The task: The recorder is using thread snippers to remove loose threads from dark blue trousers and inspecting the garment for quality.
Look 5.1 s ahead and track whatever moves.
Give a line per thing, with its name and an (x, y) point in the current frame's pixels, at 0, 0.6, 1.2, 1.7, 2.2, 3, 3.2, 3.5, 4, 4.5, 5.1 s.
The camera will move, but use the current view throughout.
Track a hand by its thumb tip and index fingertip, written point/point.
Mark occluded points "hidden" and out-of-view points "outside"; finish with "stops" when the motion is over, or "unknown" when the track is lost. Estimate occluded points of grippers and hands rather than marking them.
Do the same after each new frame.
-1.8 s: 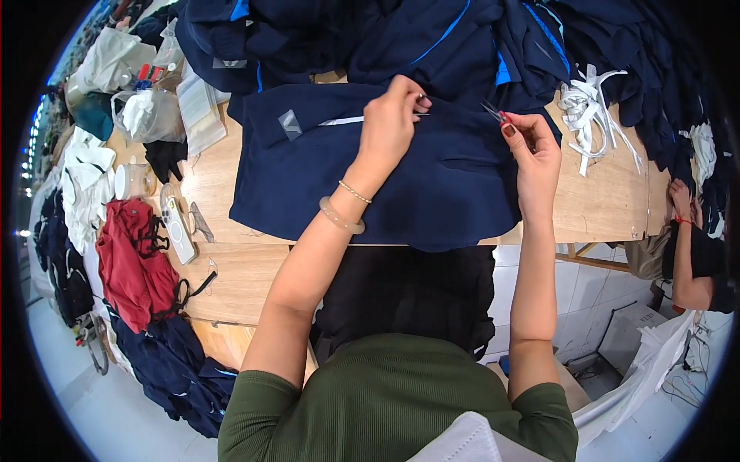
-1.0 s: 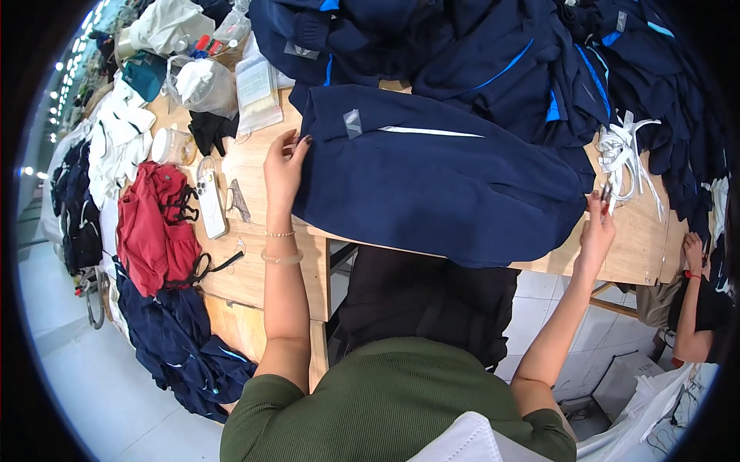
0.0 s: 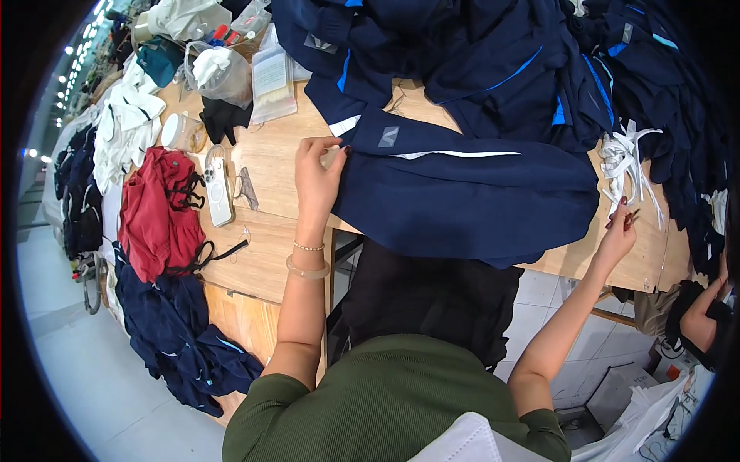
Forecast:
navy trousers with white stripe: (462, 194) (468, 199) (500, 205) (495, 199) (480, 196) (487, 185) (494, 186) stops
red-handled thread snippers: (626, 219) (542, 204) (641, 204) (623, 229) (536, 238) (524, 230) (524, 230) (520, 228) (526, 222) (502, 231) (503, 229)
left hand: (347, 152)/(339, 141) (367, 121)/(371, 130) (422, 202)/(417, 164) (391, 187)/(398, 171) (419, 233)/(433, 214) (436, 191)/(445, 184) (445, 196)/(459, 188) (447, 198)/(461, 189) stops
right hand: (622, 204)/(611, 208) (518, 183)/(508, 180) (607, 170)/(611, 174) (590, 215)/(595, 212) (528, 228)/(531, 210) (507, 236)/(524, 221) (507, 235)/(530, 227) (502, 234)/(528, 227) (516, 224)/(534, 216) (502, 240)/(504, 233) (502, 238)/(502, 229)

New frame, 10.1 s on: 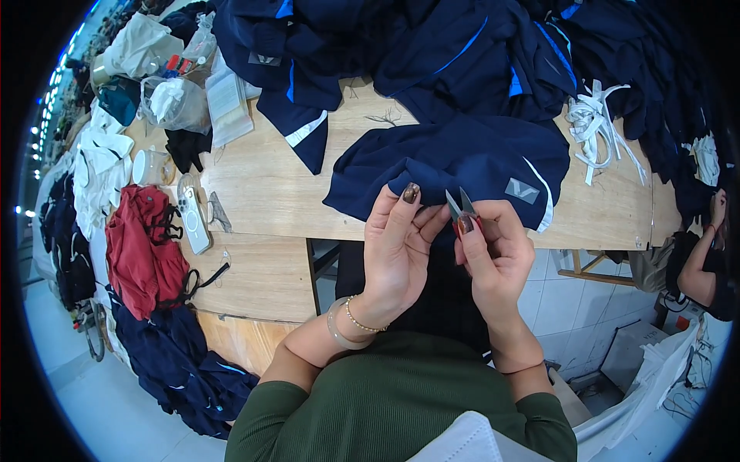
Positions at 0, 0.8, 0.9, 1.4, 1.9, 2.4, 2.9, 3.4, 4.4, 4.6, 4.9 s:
red-handled thread snippers: (462, 216) (462, 218) (463, 217) (505, 197) (511, 170) (492, 202) (486, 196) (508, 190) (467, 217) (457, 219) (467, 211)
left hand: (405, 196)/(417, 177) (406, 194)/(420, 176) (406, 193)/(420, 175) (403, 192)/(416, 176) (408, 188)/(423, 179) (411, 186)/(424, 179) (414, 189)/(426, 178) (412, 189)/(426, 177) (406, 172)/(416, 167) stops
right hand: (465, 224)/(465, 217) (464, 225)/(466, 216) (462, 226)/(466, 216) (493, 204)/(501, 178) (483, 161)/(489, 158) (474, 209)/(501, 198) (463, 203)/(494, 191) (479, 197)/(501, 174) (461, 223)/(446, 243) (448, 229)/(434, 254) (460, 220)/(441, 245)

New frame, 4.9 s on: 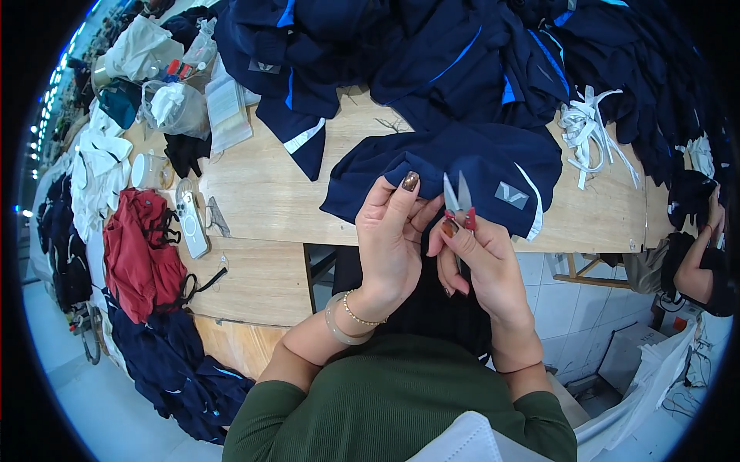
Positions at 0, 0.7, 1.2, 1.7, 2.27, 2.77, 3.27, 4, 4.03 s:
navy trousers with white stripe: (443, 171) (443, 173) (443, 172) (441, 171) (447, 188) (443, 184) stops
red-handled thread snippers: (460, 215) (484, 200) (480, 199) (488, 201) (522, 139) (523, 160) (489, 183) (483, 183) (483, 183)
left hand: (406, 181)/(415, 179) (399, 178)/(411, 177) (401, 180)/(411, 177) (419, 206)/(431, 179) (435, 189)/(445, 187) (416, 175)/(435, 173) (421, 182)/(439, 175) (432, 185)/(448, 197) (431, 185)/(447, 197)
right hand: (453, 224)/(435, 248) (466, 212)/(494, 196) (462, 209)/(491, 195) (462, 197)/(469, 182) (500, 151)/(491, 153) (514, 162)/(515, 150) (476, 191)/(499, 183) (468, 195)/(497, 179) (468, 195)/(497, 180)

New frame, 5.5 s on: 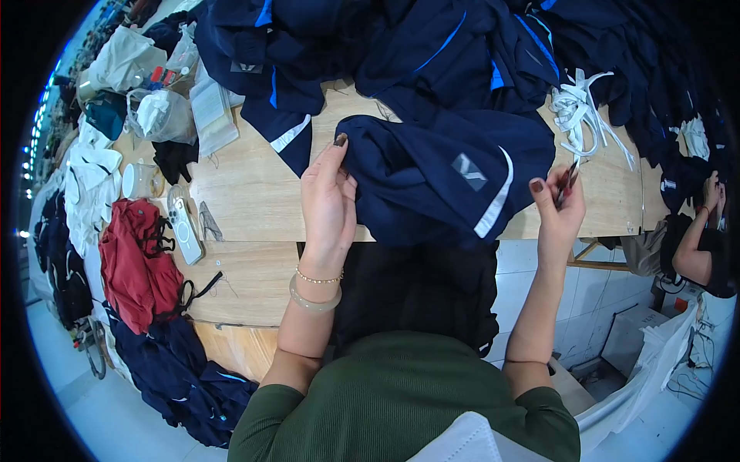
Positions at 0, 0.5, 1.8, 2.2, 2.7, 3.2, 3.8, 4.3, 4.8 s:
navy trousers with white stripe: (439, 176) (436, 176) (442, 243) (422, 155) (419, 180) (408, 209) (391, 173) (394, 153) (388, 146)
red-handled thread snippers: (567, 185) (581, 198) hidden (586, 155) (540, 210) (647, 205) (555, 165) (571, 160) (570, 153)
left hand: (339, 145)/(351, 139) (309, 146)/(312, 129) unknown
right hand: (527, 184)/(543, 183) (558, 192)/(562, 183) (643, 180)/(635, 144) (585, 141)/(578, 139) (522, 210)/(519, 206) (626, 190)/(627, 176) (539, 162)/(534, 162) (552, 155)/(550, 153) (553, 143)/(551, 132)

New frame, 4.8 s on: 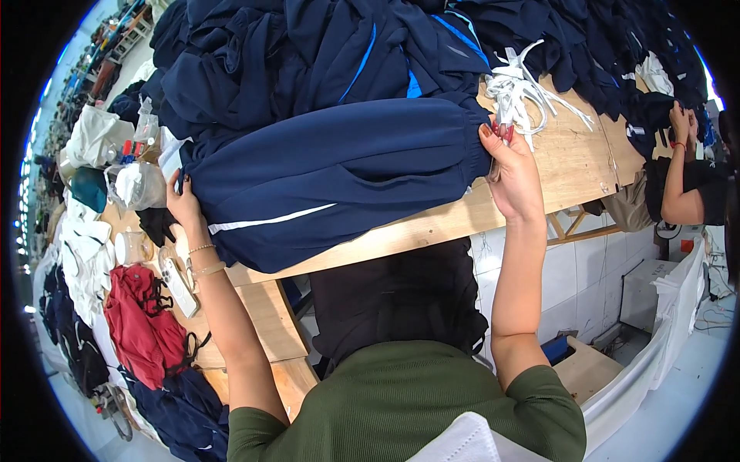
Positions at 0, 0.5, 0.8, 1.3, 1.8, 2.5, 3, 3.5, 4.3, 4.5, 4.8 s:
navy trousers with white stripe: (333, 176) (330, 181) (325, 184) (335, 186) (334, 190) stops
red-handled thread snippers: (503, 133) (494, 136) (483, 147) (479, 160) (470, 200) (475, 187) (462, 187) (461, 188) (449, 186) (452, 175) (448, 198)
left hand: (186, 175)/(180, 169) (181, 186)/(173, 179) (407, 206)/(402, 165) (422, 209)/(420, 182) (410, 197)/(409, 185) (406, 196)/(407, 182) (410, 200)/(412, 184) (411, 201)/(413, 183) (409, 202)/(410, 184) (404, 206)/(403, 190) (387, 200)/(389, 190)
right hand: (482, 128)/(479, 119) (477, 130)/(476, 121) (464, 144)/(463, 136) (468, 150)/(457, 145) (443, 196)/(441, 173) (461, 195)/(477, 179) (444, 201)/(468, 176) (445, 199)/(467, 176) (433, 195)/(450, 180) (438, 184)/(451, 169) (434, 210)/(447, 191)

